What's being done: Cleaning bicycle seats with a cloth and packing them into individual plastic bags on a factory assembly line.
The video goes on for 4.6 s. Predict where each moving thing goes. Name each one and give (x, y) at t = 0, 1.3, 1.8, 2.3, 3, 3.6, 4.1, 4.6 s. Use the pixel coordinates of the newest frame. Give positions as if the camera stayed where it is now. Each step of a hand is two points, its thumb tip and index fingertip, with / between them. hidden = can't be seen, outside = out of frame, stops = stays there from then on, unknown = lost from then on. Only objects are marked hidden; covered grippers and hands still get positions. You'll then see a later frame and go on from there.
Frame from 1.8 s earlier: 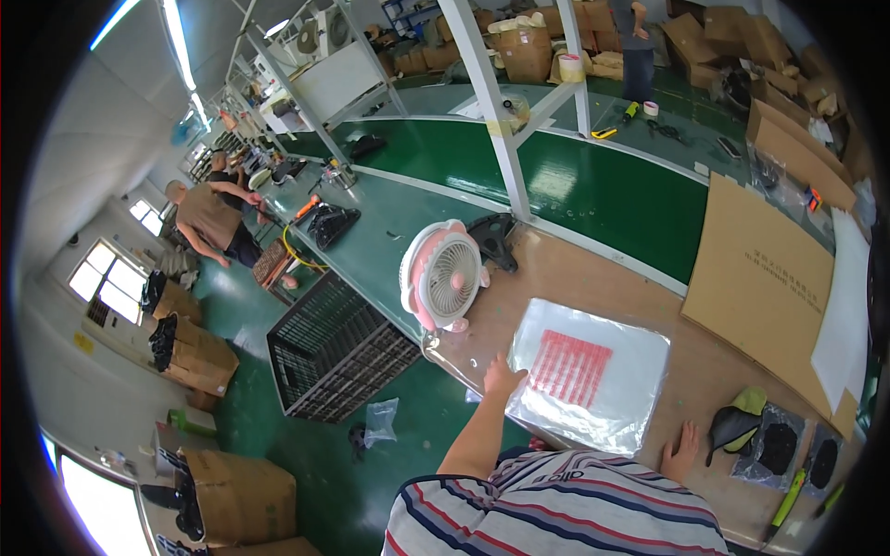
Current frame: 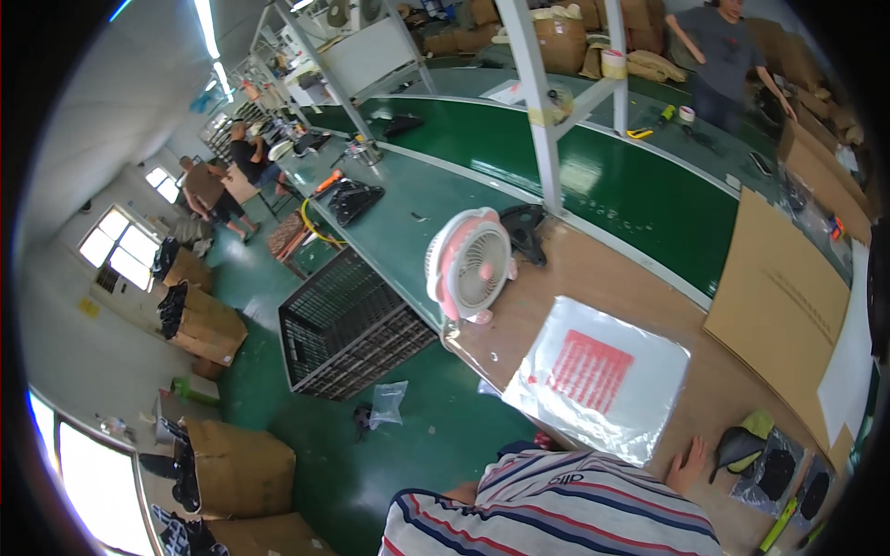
left hand: (473, 480)/(476, 470) (479, 417)/(490, 408) (411, 335)/(400, 315) (365, 290)/(352, 268) (384, 431)/(387, 426) (288, 243)/(282, 240) (365, 181)/(375, 184) (426, 150)/(435, 161)
right hand: (682, 458)/(698, 439) (670, 452)/(687, 434) (684, 456)/(700, 435) (637, 424)/(639, 410) (434, 378)/(431, 375) (419, 319)/(417, 317) (430, 239)/(431, 232) (472, 217)/(476, 200)

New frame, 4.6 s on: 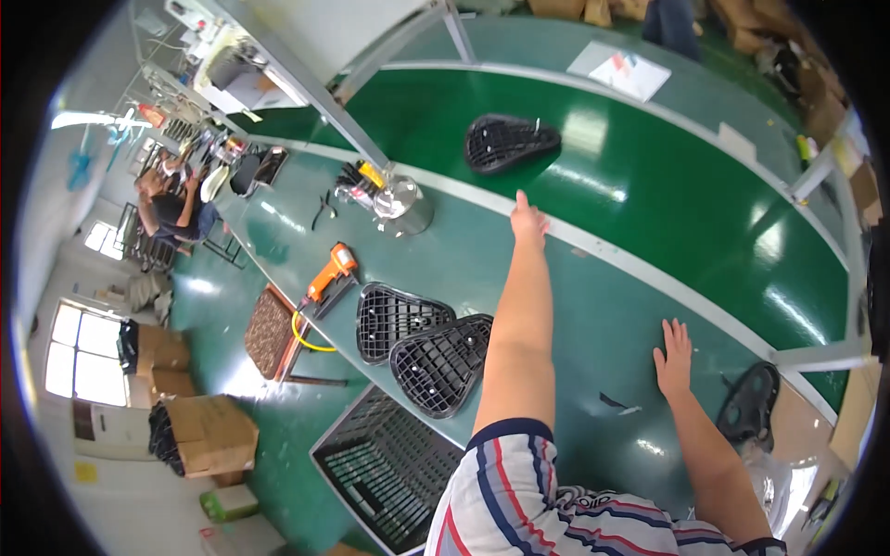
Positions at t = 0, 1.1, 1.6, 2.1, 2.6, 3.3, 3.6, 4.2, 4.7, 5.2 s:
black bicycle seat: (506, 143) (615, 438) hidden hidden hidden hidden hidden hidden (804, 509) (807, 505)
left hand: (519, 189)/(523, 201) (555, 392)/(562, 365) unknown
right hand: (661, 354)/(666, 324) (673, 393)/(670, 362) (755, 553)/outside unknown

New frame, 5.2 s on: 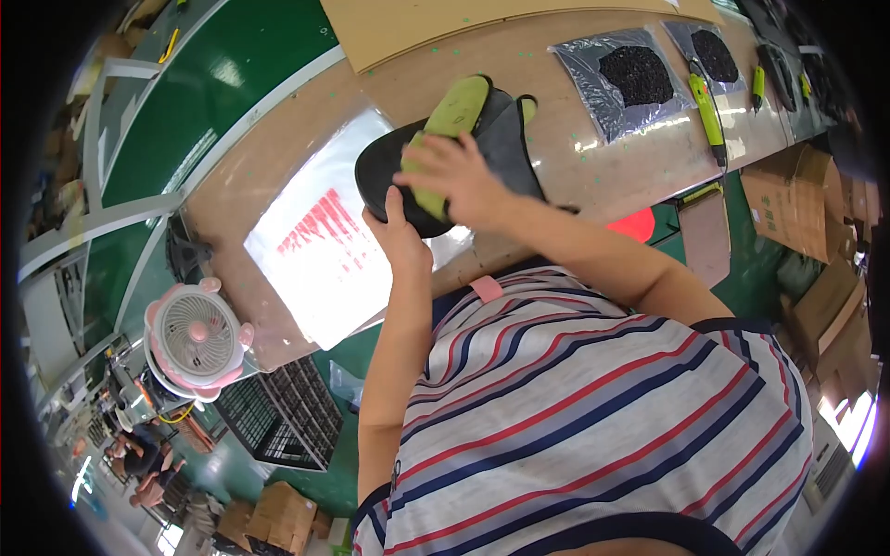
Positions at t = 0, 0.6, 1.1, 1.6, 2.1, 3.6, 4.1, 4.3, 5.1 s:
black bicycle seat: (403, 174) (393, 172) (426, 192) (465, 224) (455, 131) (377, 225) (394, 230) (373, 256) (328, 287)
green and grey cloth: (476, 139) (461, 143) (567, 114) (559, 119) (549, 126) stops
clear plastic bag with red print: (338, 231) (338, 231) (338, 231) (338, 231) (338, 231) (337, 249) (342, 249) (341, 242) (330, 264)
left hand: (391, 189)/(379, 190) (408, 180)/(386, 181) (385, 215)/(354, 190) (400, 266)/(346, 158) (443, 186)/(399, 161) (413, 181)/(411, 181) (398, 188)/(406, 184) (375, 203)/(378, 207) (286, 250)/(295, 241)
right hand: (453, 191)/(406, 178) (428, 177)/(417, 172) (567, 91)/(558, 67) (533, 161)/(508, 211) (517, 137)/(526, 93) (485, 183)/(477, 144) (495, 192)/(486, 156) (474, 210)/(463, 175) (428, 231)/(401, 219)

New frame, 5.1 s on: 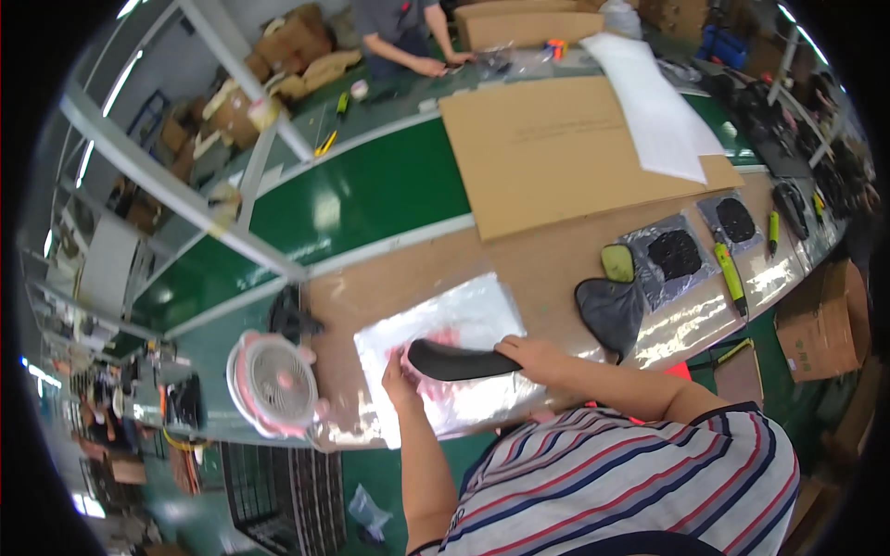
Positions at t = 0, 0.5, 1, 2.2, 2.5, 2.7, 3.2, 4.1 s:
black bicycle seat: (459, 361) (485, 287) (508, 264) (515, 98) stops
clear plastic bag with red print: (442, 364) (482, 285) (516, 259) (516, 102) stops
clear plastic bag with red print: hidden hidden hidden (523, 310) (522, 316) (493, 332) (444, 367) (449, 354)
left hand: (395, 351)/(403, 348) (498, 351)/(497, 342) (567, 325)/(572, 317) (486, 277)/(477, 252) (475, 289)/(470, 278) (425, 312)/(422, 308) (393, 392)/(399, 398) (403, 417)/(393, 417)
right hand: (517, 365)/(499, 351) (524, 318)/(518, 313) (539, 311)/(539, 297) (538, 150)/(539, 152) (561, 236)/(555, 237) (575, 289)/(571, 283) (530, 360)/(518, 329) (503, 354)/(480, 331)

